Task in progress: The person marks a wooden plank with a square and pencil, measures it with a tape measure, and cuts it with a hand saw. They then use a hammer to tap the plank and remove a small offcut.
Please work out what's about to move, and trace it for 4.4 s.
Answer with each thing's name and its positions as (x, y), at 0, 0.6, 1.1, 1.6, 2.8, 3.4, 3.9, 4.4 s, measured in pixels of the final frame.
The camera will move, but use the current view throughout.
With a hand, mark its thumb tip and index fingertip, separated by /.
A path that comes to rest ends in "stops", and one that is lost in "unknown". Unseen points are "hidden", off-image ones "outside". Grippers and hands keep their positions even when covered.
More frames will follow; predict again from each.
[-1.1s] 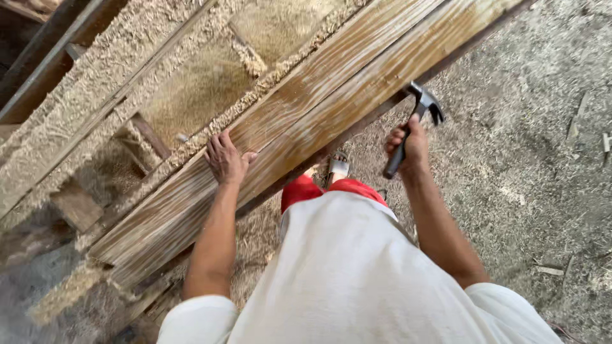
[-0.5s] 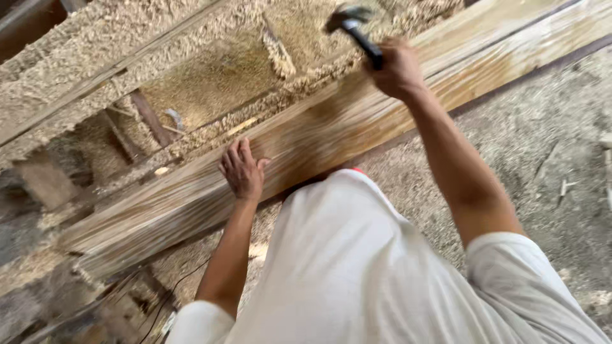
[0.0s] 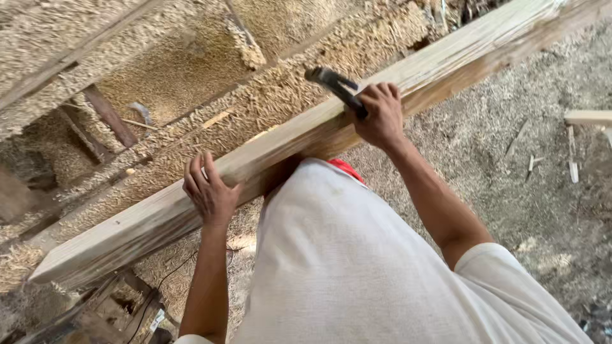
black claw hammer: (342, 93) (367, 132) (278, 157) (126, 233) (297, 190) (494, 190) outside outside
long wooden plank: (330, 129) (327, 119) (364, 93) stops
left hand: (247, 184)/(210, 153) (259, 181)/(246, 148) (222, 198)/(190, 202) (152, 226)/(106, 244) (259, 149)/(264, 154) (482, 31)/(467, 45) (564, 45)/outside outside
right hand: (349, 107)/(354, 105) (359, 147)/(363, 119) (279, 180)/(266, 166) (89, 250)/(115, 240) (313, 199)/(328, 209) (530, 184)/(513, 206) outside outside

